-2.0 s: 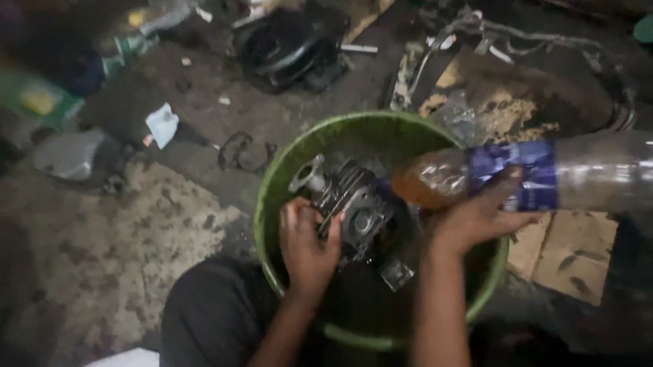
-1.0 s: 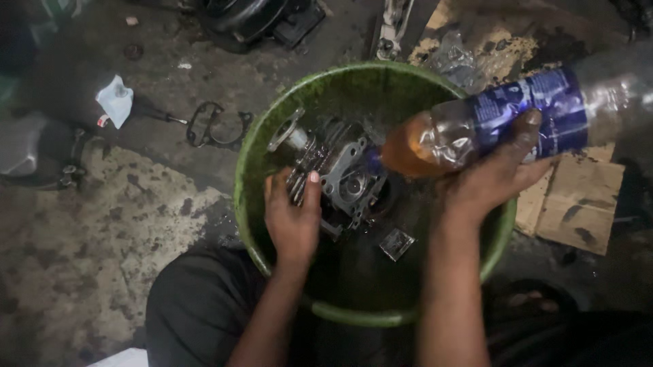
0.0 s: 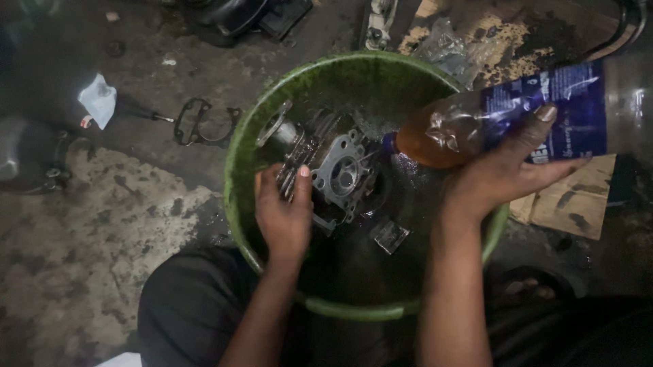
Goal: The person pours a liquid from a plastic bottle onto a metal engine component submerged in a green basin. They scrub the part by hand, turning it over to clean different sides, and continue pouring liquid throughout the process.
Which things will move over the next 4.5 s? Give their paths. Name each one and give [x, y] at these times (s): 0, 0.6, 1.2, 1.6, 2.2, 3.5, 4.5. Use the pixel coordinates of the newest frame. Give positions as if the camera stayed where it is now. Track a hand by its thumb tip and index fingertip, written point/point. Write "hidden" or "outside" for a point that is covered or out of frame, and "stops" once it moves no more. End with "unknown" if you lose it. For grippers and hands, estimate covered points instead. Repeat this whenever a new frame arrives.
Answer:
clear plastic bottle with purple label: [543, 114] [537, 111] [552, 121] [561, 125] [563, 127] [557, 125] [632, 173]
metal engine cylinder head: [330, 169] [328, 166] [328, 169] [332, 167] [330, 169] [332, 166] [372, 193]
left hand: [305, 168]/[281, 165] [305, 166]/[285, 163] [304, 170]/[285, 166] [304, 169]/[283, 165] [305, 169]/[282, 164] [325, 176]/[283, 165] [335, 179]/[340, 185]
right hand: [543, 124]/[597, 128] [535, 109]/[592, 109] [555, 122]/[597, 135] [569, 130]/[584, 143] [565, 124]/[585, 126] [563, 124]/[573, 121] outside/[628, 148]

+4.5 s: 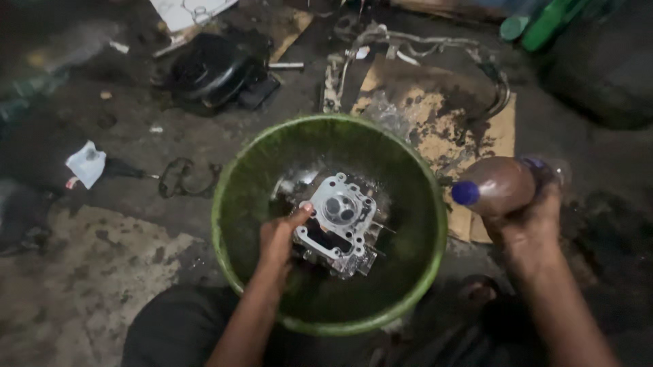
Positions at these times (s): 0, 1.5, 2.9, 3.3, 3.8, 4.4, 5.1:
clear plastic bottle with purple label: [513, 183] [494, 183] [455, 153] [457, 149] [472, 135] [466, 126] [462, 132]
left hand: [306, 210]/[310, 217] [359, 231]/[351, 217] [343, 216]/[359, 193] [340, 212]/[365, 192] [347, 206]/[368, 186] [346, 208]/[366, 193] [347, 212]/[366, 192]
right hand: [545, 167]/[508, 168] [517, 170]/[490, 176] [483, 150]/[454, 143] [490, 146]/[458, 141] [480, 129]/[485, 130] [459, 128]/[496, 127] [462, 126]/[485, 127]

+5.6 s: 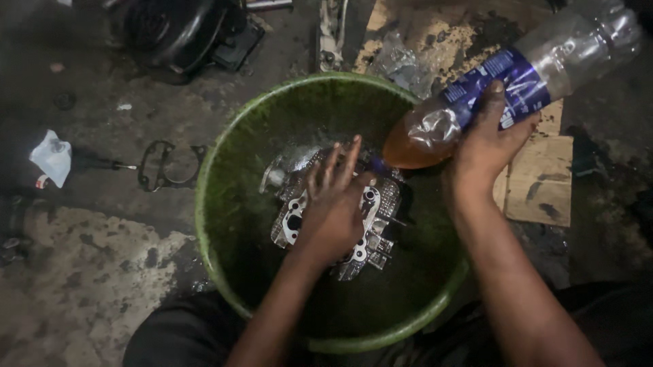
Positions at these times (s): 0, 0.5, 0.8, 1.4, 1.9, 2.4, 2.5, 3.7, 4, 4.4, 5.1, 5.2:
clear plastic bottle with purple label: [498, 92] [508, 86] [508, 85] [514, 81] [516, 75] [519, 83] [519, 83] [502, 111] [498, 114] [498, 112] [495, 116] [493, 117]
metal engine cylinder head: [335, 212] [334, 212] [335, 212] [331, 211] [326, 206] [330, 205] [331, 207] [334, 219] [330, 231] [324, 245] stops
left hand: [345, 208]/[369, 180] [352, 204]/[387, 178] [352, 211]/[386, 179] [381, 208]/[380, 182] [401, 230]/[388, 186] [409, 214]/[391, 178] [409, 218]/[392, 176] [328, 160]/[327, 140] [330, 176]/[327, 162] [314, 189]/[315, 179] [314, 179]/[318, 177] [320, 177]/[317, 180]
right hand: [498, 91]/[533, 86] [502, 84]/[555, 78] [501, 84]/[548, 76] [503, 79]/[567, 81] [521, 80]/[571, 90] [525, 80]/[557, 80] [528, 80]/[559, 79] [544, 100]/[502, 98] [540, 98]/[497, 97] [538, 98]/[496, 96] [534, 102]/[492, 100] [532, 103]/[490, 100]

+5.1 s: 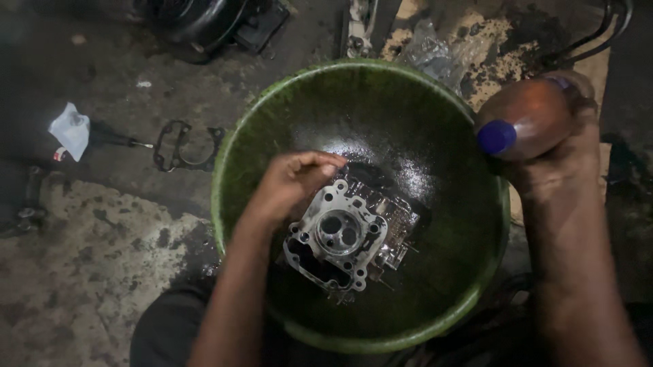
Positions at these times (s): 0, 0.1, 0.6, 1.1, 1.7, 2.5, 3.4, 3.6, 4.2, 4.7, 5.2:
left hand: [335, 168]/[340, 166] [341, 167]/[338, 169] [332, 174]/[338, 164] [337, 160]/[335, 164] [340, 163]/[343, 159] [354, 188]/[342, 171] [339, 195]/[337, 181] [343, 183]/[339, 174] [345, 186]/[339, 182] [345, 186]/[336, 186] [333, 183]/[338, 175]
right hand: [581, 99]/[532, 96] [578, 100]/[529, 95] [578, 99]/[530, 93] [567, 87]/[530, 89] [566, 104]/[521, 105] [574, 105]/[527, 103] [572, 106]/[524, 104] [574, 104]/[522, 102] [578, 109]/[525, 110] [586, 114]/[530, 109] [570, 92]/[524, 85]

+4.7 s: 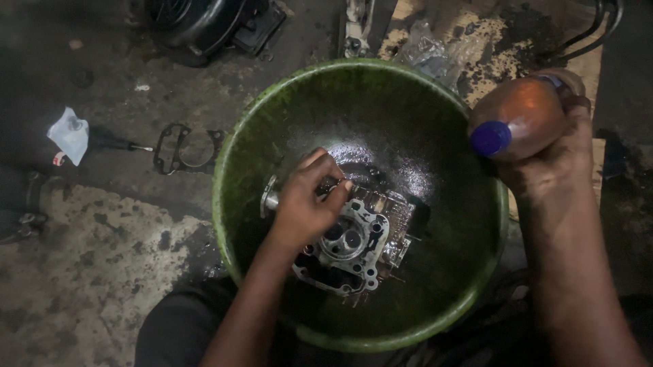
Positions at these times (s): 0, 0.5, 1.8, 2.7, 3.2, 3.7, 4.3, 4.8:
clear plastic bottle with purple label: [527, 113] [528, 113] [496, 75] [497, 81] [498, 81] [515, 92] [549, 101] [568, 103]
left hand: [346, 186]/[337, 186] [333, 183]/[339, 175] [331, 196]/[350, 186] [324, 191]/[352, 187] [326, 186]/[351, 183] [333, 185]/[353, 181] [334, 186]/[347, 175] [339, 171]/[338, 167]
right hand: [587, 111]/[530, 106] [570, 89]/[524, 82] [513, 101]/[541, 79] [518, 107]/[532, 83] [513, 107]/[532, 79] [562, 92]/[532, 76] [616, 91]/[556, 74] [646, 71]/[578, 61]

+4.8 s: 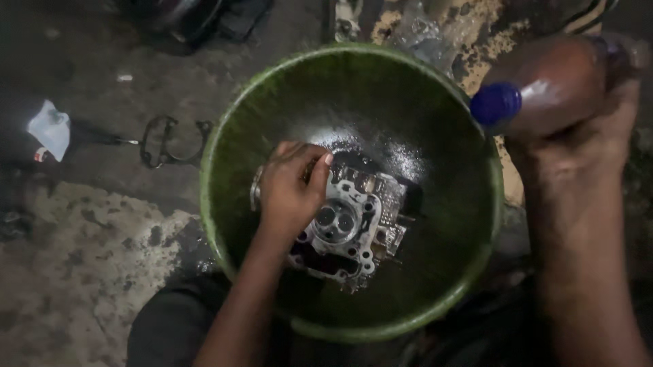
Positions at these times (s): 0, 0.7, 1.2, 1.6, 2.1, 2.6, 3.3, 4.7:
clear plastic bottle with purple label: [556, 82] [551, 70] [520, 75] [518, 70] [535, 64] [534, 75] [540, 89] [525, 71]
metal engine cylinder head: [337, 224] [340, 206] [342, 206] [339, 206] [342, 204] [341, 205] [343, 206] [357, 216]
left hand: [329, 158]/[328, 154] [311, 197]/[307, 144] [316, 189]/[314, 141] [341, 213]/[312, 135] [352, 199]/[300, 130] [345, 182]/[295, 135] [349, 207]/[299, 142] [461, 44]/[454, 7]
right hand: [633, 46]/[565, 38] [594, 64]/[596, 38] [537, 92]/[576, 73] [536, 88]/[559, 68] [550, 83]/[582, 57] [600, 72]/[548, 64] [593, 58]/[533, 62] [492, 94]/[513, 63]

